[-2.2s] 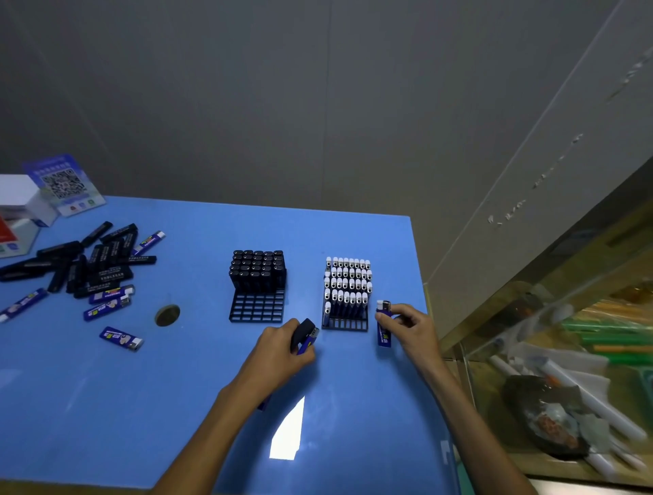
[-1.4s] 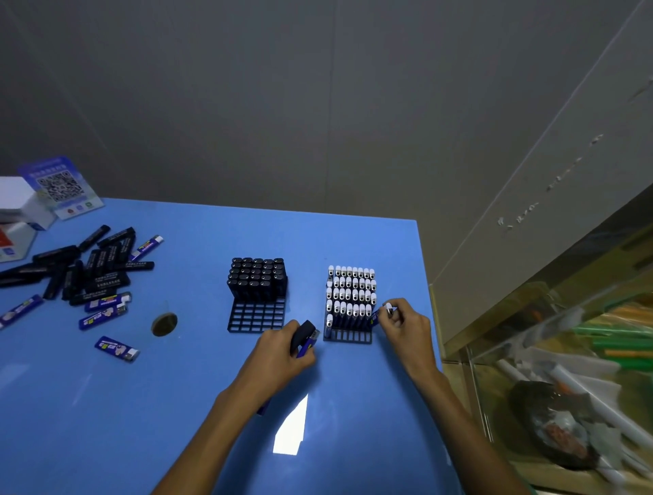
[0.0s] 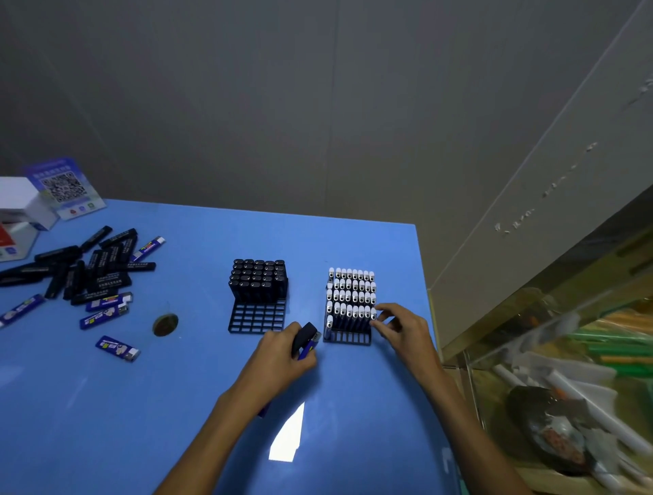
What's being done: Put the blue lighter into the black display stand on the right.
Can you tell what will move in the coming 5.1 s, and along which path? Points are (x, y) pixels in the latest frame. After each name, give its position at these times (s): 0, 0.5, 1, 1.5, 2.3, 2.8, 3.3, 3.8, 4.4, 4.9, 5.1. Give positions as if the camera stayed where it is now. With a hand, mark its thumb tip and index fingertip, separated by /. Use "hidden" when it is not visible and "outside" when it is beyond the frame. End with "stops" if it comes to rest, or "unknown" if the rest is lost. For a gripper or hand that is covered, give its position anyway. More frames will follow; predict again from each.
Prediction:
black lighter: (303, 337) (299, 338) (303, 342) (303, 350) (306, 336) (300, 328) (293, 316) (281, 300) (280, 292) stops
blue lighter: (308, 346) (304, 348) (304, 356) (299, 364) (264, 369) (248, 370) (233, 351) (217, 328) (222, 312) stops
left hand: (309, 352)/(296, 351) (304, 353)/(293, 352) (308, 360)/(296, 354) (306, 366)/(293, 362) (266, 378)/(256, 375) (251, 379)/(241, 375) (235, 358)/(227, 354) (218, 334)/(210, 330) (223, 321)/(216, 315) (224, 315)/(216, 309) (224, 314)/(214, 308)
right hand: (372, 324)/(375, 311) (367, 323)/(373, 308) (309, 343)/(307, 329) (313, 339)/(314, 340) (310, 350)/(310, 342) (299, 345)/(300, 333) (281, 327)/(299, 327) (262, 309)/(269, 300) (274, 293)/(275, 297) (275, 297)/(278, 287) (273, 296)/(277, 286)

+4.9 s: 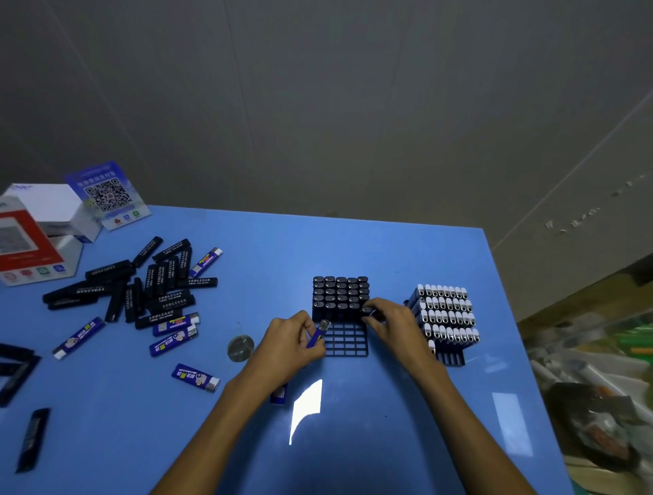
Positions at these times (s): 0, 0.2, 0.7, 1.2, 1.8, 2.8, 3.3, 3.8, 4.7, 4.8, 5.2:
blue lighter: (317, 335) (316, 334) (317, 338) (360, 356) (449, 381) (444, 359) (441, 354) (439, 353) (439, 349) stops
left hand: (318, 343)/(313, 338) (317, 341)/(311, 337) (320, 344)/(315, 341) (364, 365)/(357, 361) (426, 392)/(416, 387) (416, 384)/(410, 383) (417, 387)/(411, 387) (416, 385)/(411, 383) (411, 382)/(405, 380) stops
right hand: (363, 318)/(363, 306) (362, 317)/(366, 307) (367, 312)/(366, 302) (371, 354)/(369, 340) (453, 378)/(459, 369) (445, 367)/(451, 359) (442, 362)/(443, 352) (444, 358)/(443, 347) (435, 355)/(434, 341) (435, 355)/(434, 340) (435, 358)/(439, 341)

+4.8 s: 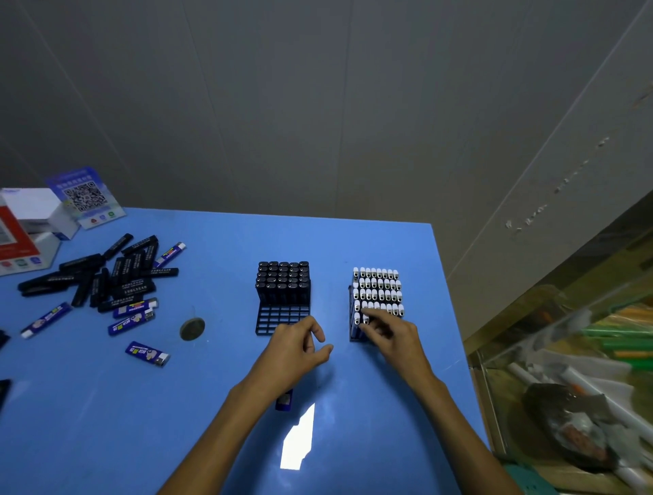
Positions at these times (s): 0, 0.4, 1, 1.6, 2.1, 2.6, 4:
blue lighter: (284, 400) (284, 400) (284, 400) (349, 360) (372, 323) (381, 321) (375, 324)
left hand: (330, 347)/(321, 342) (331, 346)/(323, 341) (338, 332)/(328, 330) (370, 319)/(360, 321) (360, 342)/(351, 322) (359, 347)/(350, 322) (344, 343)/(336, 317)
right hand: (362, 328)/(361, 314) (361, 329)/(365, 315) (344, 357)/(346, 340) (365, 368)/(366, 365) (408, 338)/(408, 338) (404, 342)/(400, 340) (384, 335)/(380, 324)

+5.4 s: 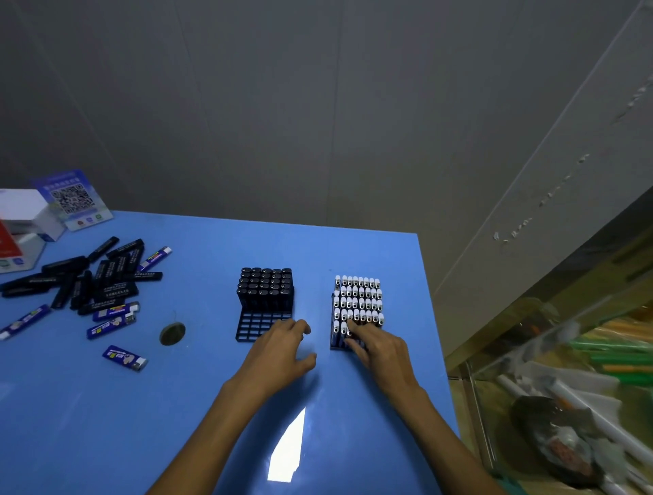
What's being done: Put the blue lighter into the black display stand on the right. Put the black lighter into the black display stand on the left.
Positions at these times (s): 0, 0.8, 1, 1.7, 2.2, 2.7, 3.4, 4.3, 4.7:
bunch of black lighters: (47, 277) (47, 277) (47, 277) (47, 277) (47, 277) (47, 277) (64, 271) (59, 277) (68, 282)
left hand: (318, 347)/(312, 322) (284, 340)/(273, 311) (228, 353)/(217, 318) outside outside (3, 304)/outside (50, 294)/(66, 251) (35, 302)/(58, 255) (51, 294)/(73, 263)
right hand: (348, 342)/(348, 325) (331, 343)/(335, 315) (282, 350)/(290, 317) (55, 398)/(76, 355) (67, 326)/(86, 297) (75, 308)/(91, 292) (73, 307)/(87, 292) (66, 317)/(83, 300) (70, 319)/(84, 304)

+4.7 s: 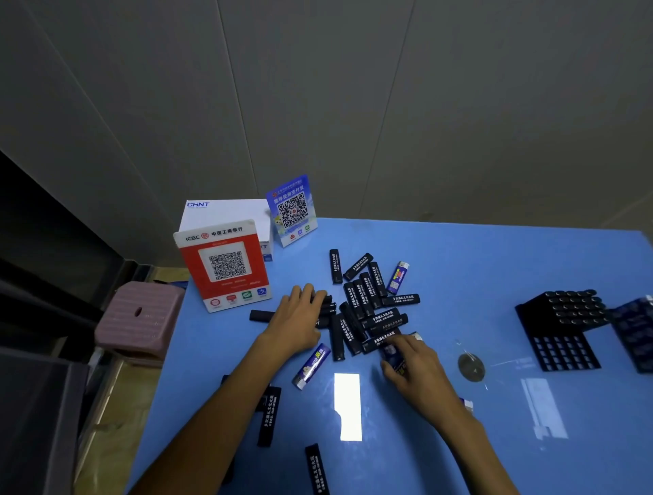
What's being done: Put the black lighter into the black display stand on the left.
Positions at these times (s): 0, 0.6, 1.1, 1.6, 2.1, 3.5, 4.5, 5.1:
bunch of black lighters: (314, 309) (314, 308) (278, 319) (271, 320) (295, 341) (339, 341) (355, 344) (517, 421)
left hand: (316, 328)/(325, 290) (315, 314)/(317, 298) (293, 335)/(284, 310) (272, 331)/(269, 307) (292, 351)/(293, 333) (326, 352)/(347, 328) (351, 359)/(350, 345) (522, 444)/(520, 422)
right hand: (383, 363)/(383, 343) (387, 364)/(386, 343) (379, 367)/(377, 347) (387, 375)/(384, 356) (393, 374)/(392, 351) (448, 388)/(439, 368) (460, 416)/(460, 393) outside/(627, 472)

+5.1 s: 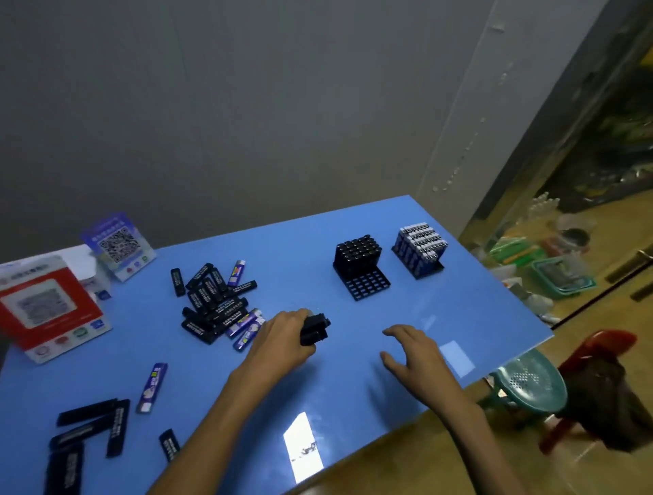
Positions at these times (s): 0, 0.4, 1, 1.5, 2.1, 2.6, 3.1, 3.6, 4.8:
bunch of black lighters: (312, 329) (412, 339) (405, 303) (381, 277) (369, 280) (354, 289) (341, 287) (336, 291) (333, 290)
black lighter: hidden hidden hidden (393, 268) (402, 256) (394, 262) (378, 265) (369, 267) (355, 266)
left hand: (309, 339)/(307, 325) (406, 351)/(403, 345) (402, 313)/(397, 308) (382, 287)/(376, 277) (373, 290)/(367, 283) (358, 298)/(352, 290) (345, 297)/(339, 289) (338, 301)/(334, 292) (335, 298)/(332, 291)
right hand: (381, 352)/(383, 330) (470, 363)/(465, 340) (446, 308)/(438, 289) (399, 276)/(389, 264) (401, 260)/(401, 254) (394, 268)/(393, 261) (381, 265)/(376, 260) (367, 267)/(371, 263) (360, 264)/(356, 260)

